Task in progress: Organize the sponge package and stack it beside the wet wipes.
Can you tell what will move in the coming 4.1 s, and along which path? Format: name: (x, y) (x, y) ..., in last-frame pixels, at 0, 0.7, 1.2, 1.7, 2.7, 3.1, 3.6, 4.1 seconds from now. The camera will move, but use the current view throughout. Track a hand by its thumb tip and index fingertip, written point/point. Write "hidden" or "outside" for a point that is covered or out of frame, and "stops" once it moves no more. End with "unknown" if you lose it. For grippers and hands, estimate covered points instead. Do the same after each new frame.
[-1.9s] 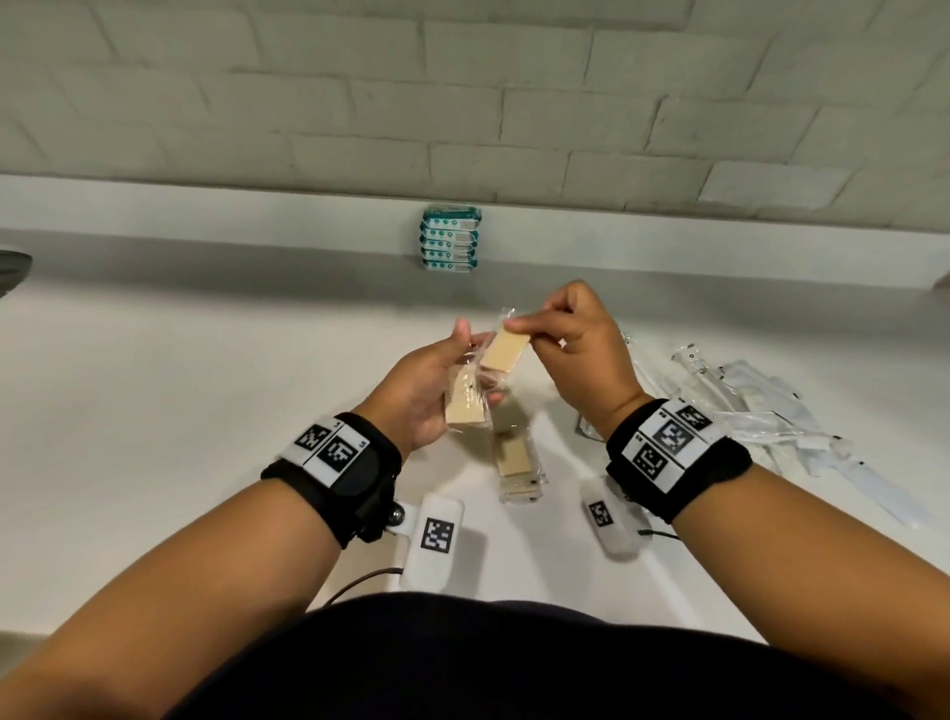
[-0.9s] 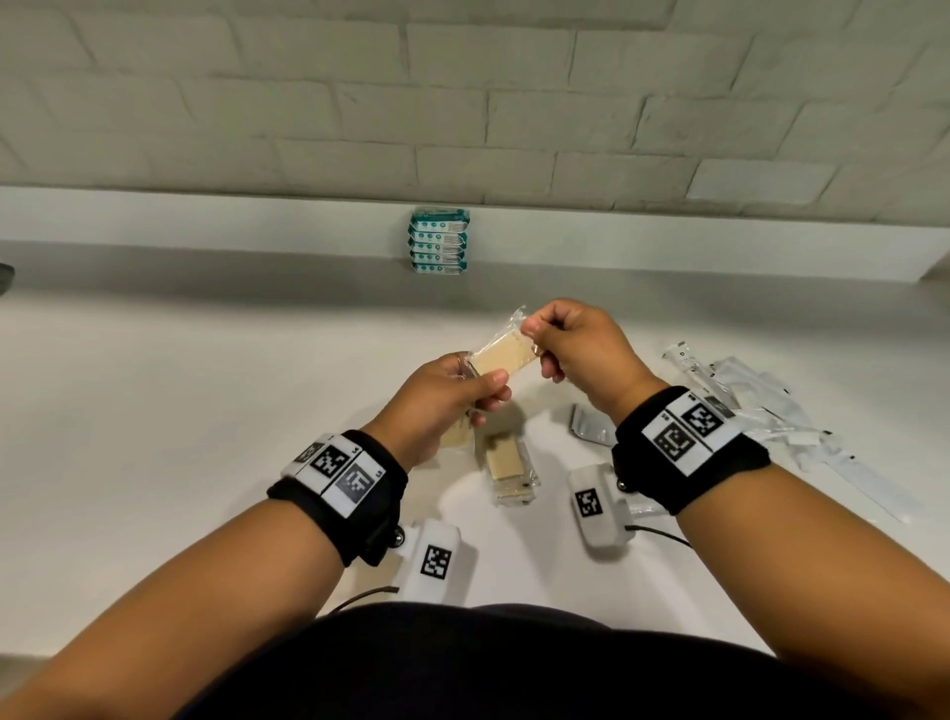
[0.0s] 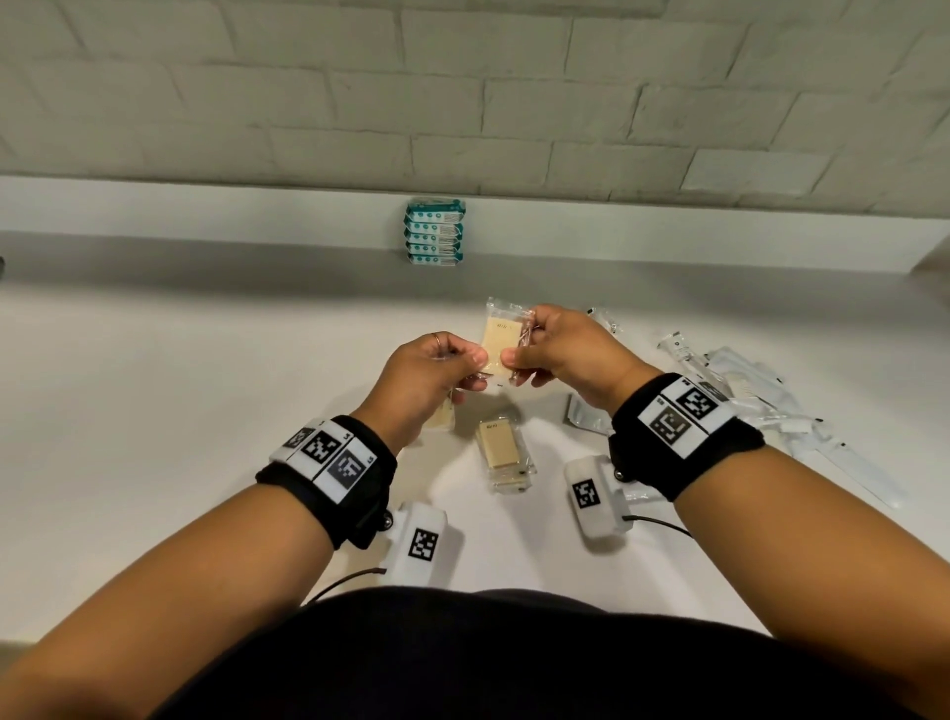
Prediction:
stack of wrapped beige sponges: (505, 453) (505, 453) (505, 453) (505, 453) (485, 421) (492, 435) stops
wrapped beige sponge: (503, 341) (500, 439) (500, 439) hidden hidden hidden hidden hidden
wrapped beige sponge: (441, 413) (460, 335) (495, 356) (512, 394) hidden hidden hidden hidden
left hand: (481, 354)/(478, 356) (408, 277)/(478, 304) (486, 345)/(493, 348) (448, 322)/(472, 339) (482, 433)/(466, 390) (483, 457)/(473, 381) (484, 461)/(478, 382) (478, 454)/(480, 383)
right hand: (501, 357)/(508, 340) (479, 342)/(473, 336) (505, 324)/(504, 320) (521, 351)/(520, 355) (497, 439)/(500, 413) (504, 462)/(503, 386) (520, 464)/(503, 391) (519, 448)/(494, 415)

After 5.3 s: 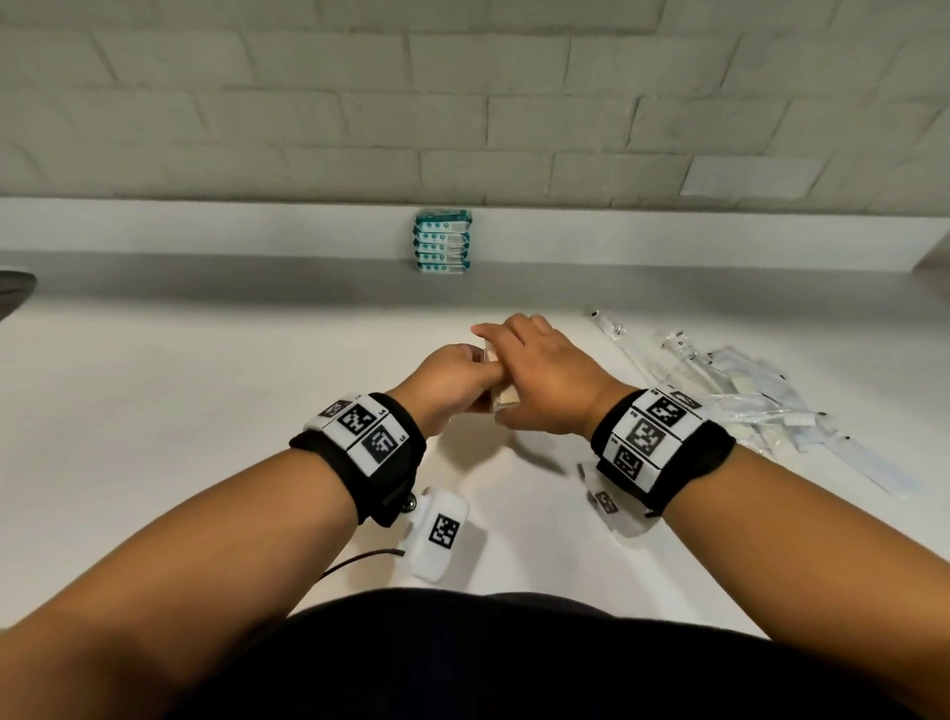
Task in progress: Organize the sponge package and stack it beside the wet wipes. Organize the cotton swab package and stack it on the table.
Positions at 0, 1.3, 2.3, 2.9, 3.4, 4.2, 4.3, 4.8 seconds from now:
stack of wrapped beige sponges: (499, 389) (440, 291) stops
bunch of long white printed sachets: (614, 416) (614, 416) (614, 416) (614, 416) (639, 416) (656, 477) (656, 479) (664, 478)
pile of clear-wrapped toiletries: (735, 393) (735, 393) (735, 393) (735, 393) (735, 393) (737, 433) (724, 440) (658, 464)
left hand: (500, 376)/(496, 379) (446, 286)/(431, 293) (428, 281)/(424, 275) (517, 325)/(517, 329) (633, 420)/(624, 393) (658, 499)/(635, 463) (659, 503)/(634, 462) (661, 502)/(643, 473)
right hand: (495, 417)/(477, 323) (445, 284)/(447, 278) (456, 275)/(459, 279) (670, 363)/(671, 379) (787, 448)/(771, 439) (755, 394)/(772, 375) (752, 409)/(768, 389) (846, 375)/(834, 360)

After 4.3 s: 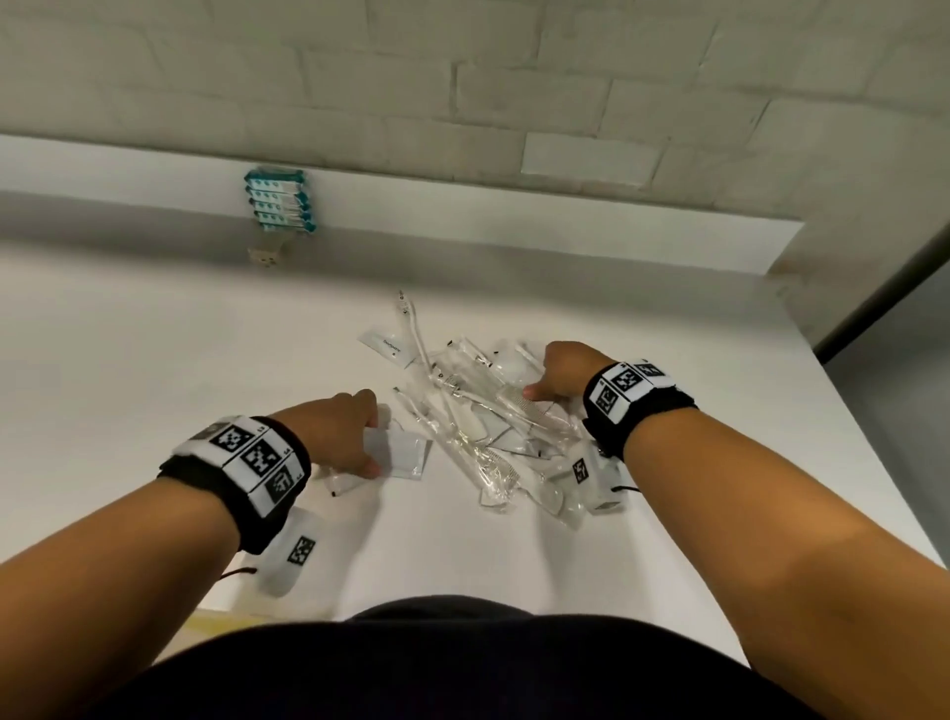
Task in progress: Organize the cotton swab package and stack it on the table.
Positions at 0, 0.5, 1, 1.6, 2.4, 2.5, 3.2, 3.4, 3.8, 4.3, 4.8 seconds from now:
bunch of long white printed sachets: (392, 453) (392, 451) (546, 353) (498, 353) (446, 325) (426, 325) (364, 310) (335, 313) (254, 303) (240, 330) (313, 316)
pile of clear-wrapped toiletries: (497, 423) (430, 440) stops
left hand: (379, 476)/(371, 434) (370, 474)/(361, 445) (535, 359)/(523, 348) (497, 359)/(486, 347) (455, 325)/(474, 322) (439, 329)/(455, 323) (377, 341)/(396, 309) (350, 316)/(370, 299) (280, 313)/(293, 290) (277, 334)/(305, 341) (315, 309)/(339, 319)
right hand: (521, 394)/(550, 376) (618, 368)/(614, 352) (598, 400)/(619, 397) (557, 408)/(574, 400) (457, 300)/(457, 292) (436, 307)/(436, 296) (435, 286)/(436, 264) (372, 312)/(387, 298) (294, 325)/(330, 304) (307, 326)/(299, 250) (374, 293)/(377, 282)

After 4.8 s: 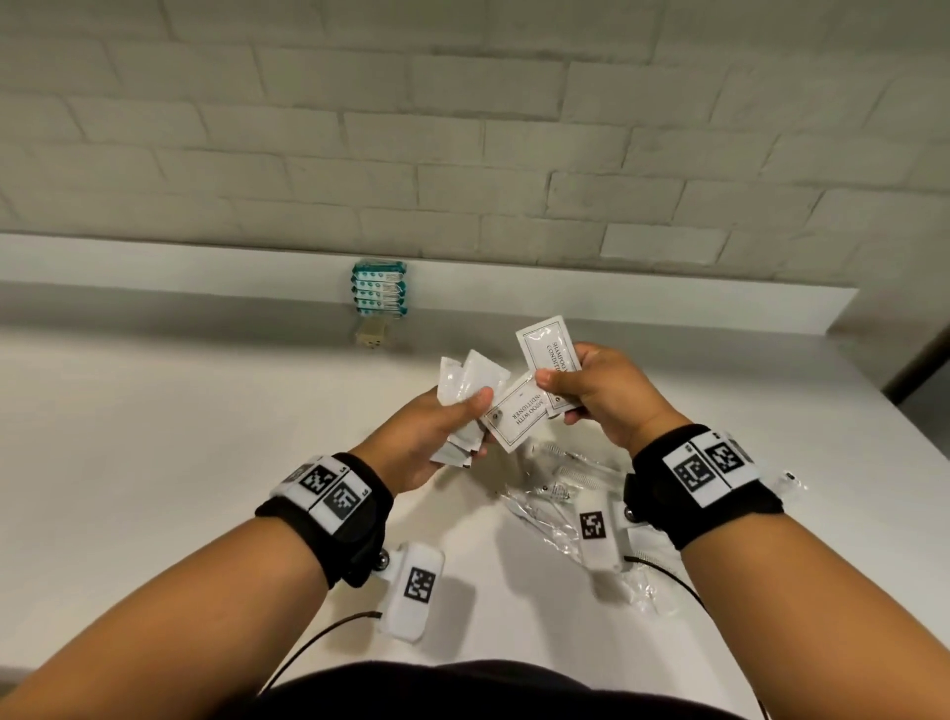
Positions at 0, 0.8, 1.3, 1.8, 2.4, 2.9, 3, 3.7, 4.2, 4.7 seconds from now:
bunch of long white printed sachets: (497, 401) (500, 406) (536, 404) (496, 390) (558, 402) (527, 406) (523, 408) (530, 399) (591, 409) (553, 410)
left hand: (497, 394)/(499, 401) (508, 410)/(522, 400) (544, 398)/(525, 379) (501, 385)/(504, 369) (486, 392)/(507, 386) (511, 368)/(521, 366) (510, 364)/(526, 370) (512, 367)/(529, 387) (526, 407)/(520, 385) (531, 378)/(551, 397)
right hand: (535, 376)/(538, 366) (572, 385)/(566, 364) (542, 415)/(530, 395) (575, 432)/(570, 433) (565, 403)/(555, 390) (536, 417)/(528, 400) (532, 421)/(523, 406) (585, 394)/(554, 378) (597, 408)/(588, 387) (552, 396)/(540, 390)

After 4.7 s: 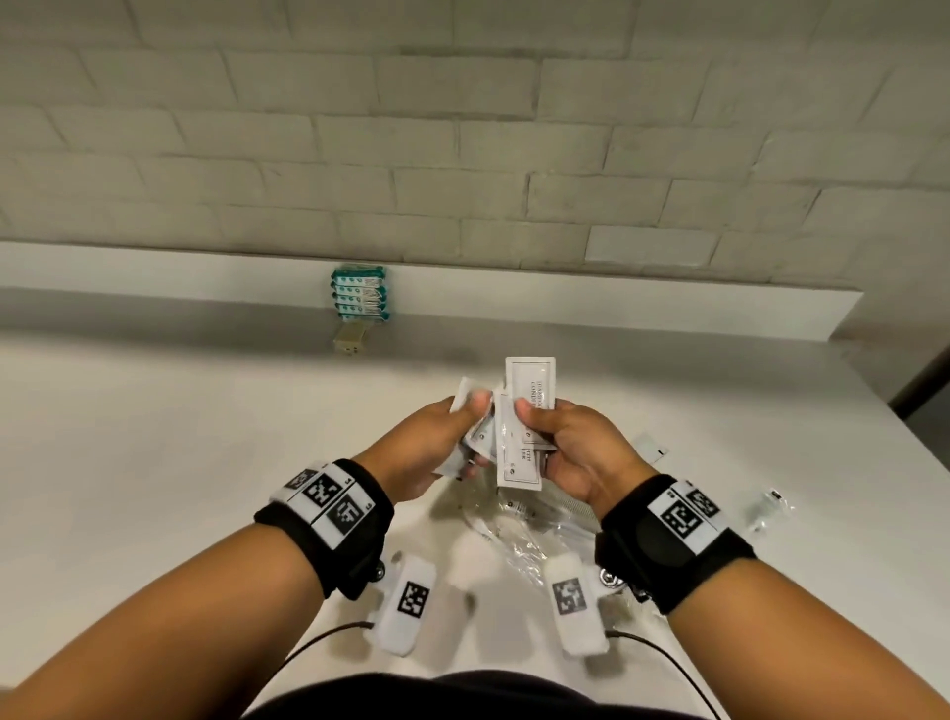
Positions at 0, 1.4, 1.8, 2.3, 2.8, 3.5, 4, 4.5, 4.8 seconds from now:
bunch of long white printed sachets: (514, 425) (450, 394) (435, 418) (439, 432) (446, 420) (445, 447) (387, 407) (353, 504) (357, 505)
left hand: (488, 391)/(511, 411) (474, 374)/(508, 370) (464, 414)/(478, 413) (474, 375)/(497, 391) (463, 372)/(498, 401) (482, 392)/(507, 410) (431, 394)/(412, 362) (375, 528)/(361, 498) (364, 526)/(375, 490)
right hand: (514, 409)/(504, 402) (462, 383)/(469, 358) (443, 484)/(450, 332) (431, 498)/(454, 322) (441, 483)/(466, 325) (429, 490)/(427, 391) (399, 454)/(425, 423) (400, 509)/(391, 494) (404, 528)/(406, 486)

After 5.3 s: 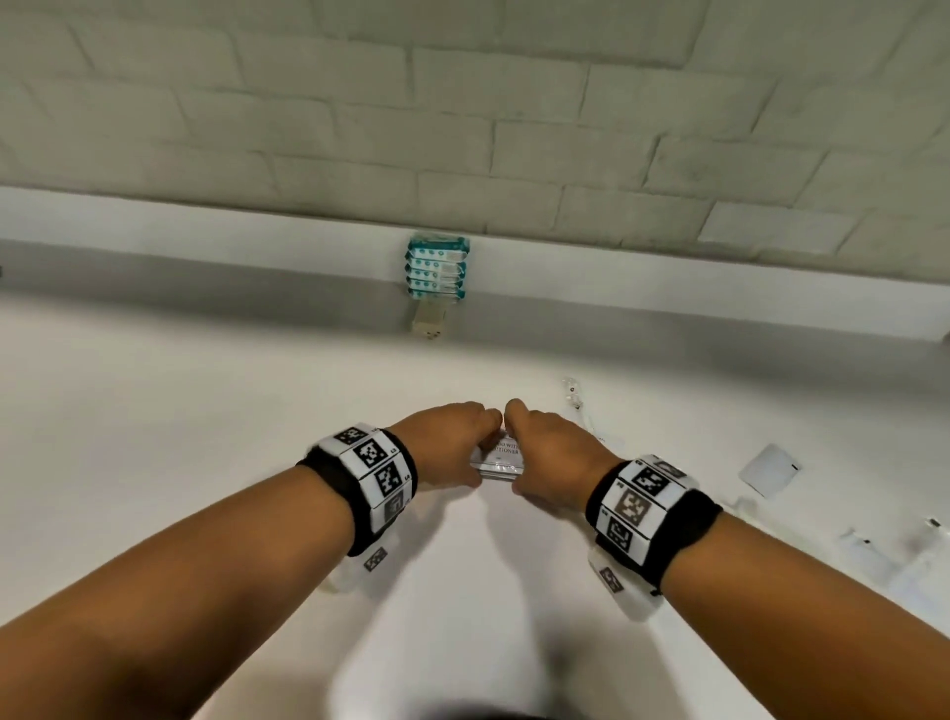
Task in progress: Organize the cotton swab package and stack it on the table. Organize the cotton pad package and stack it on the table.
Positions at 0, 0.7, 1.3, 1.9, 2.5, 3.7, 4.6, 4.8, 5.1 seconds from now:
bunch of long white printed sachets: (499, 457) (524, 308) (524, 303) stops
pair of small white packets: (769, 469) hidden hidden hidden hidden (843, 476) (863, 469) (858, 491) (885, 470)
bunch of small white packets: hidden hidden hidden hidden hidden (737, 556) (800, 586) (795, 576) (787, 543)
toothbrush in clear wrapper: (583, 411) (583, 411) (583, 411) (583, 411) (639, 541) (605, 518) stops
left hand: (479, 475)/(487, 446) (520, 298)/(522, 288) (504, 286)/(508, 282) (527, 299)/(518, 276) (611, 466)/(613, 445) (719, 556)/(706, 535) (808, 615)/(768, 565) (799, 605)/(783, 551) (805, 580)/(775, 538)
right hand: (521, 479)/(516, 435) (520, 316)/(518, 289) (541, 301)/(523, 277) (579, 309)/(584, 297) (761, 460)/(734, 454) (856, 497)/(884, 499) (901, 481)/(902, 477) (896, 507)/(889, 501) (939, 485)/(918, 475)

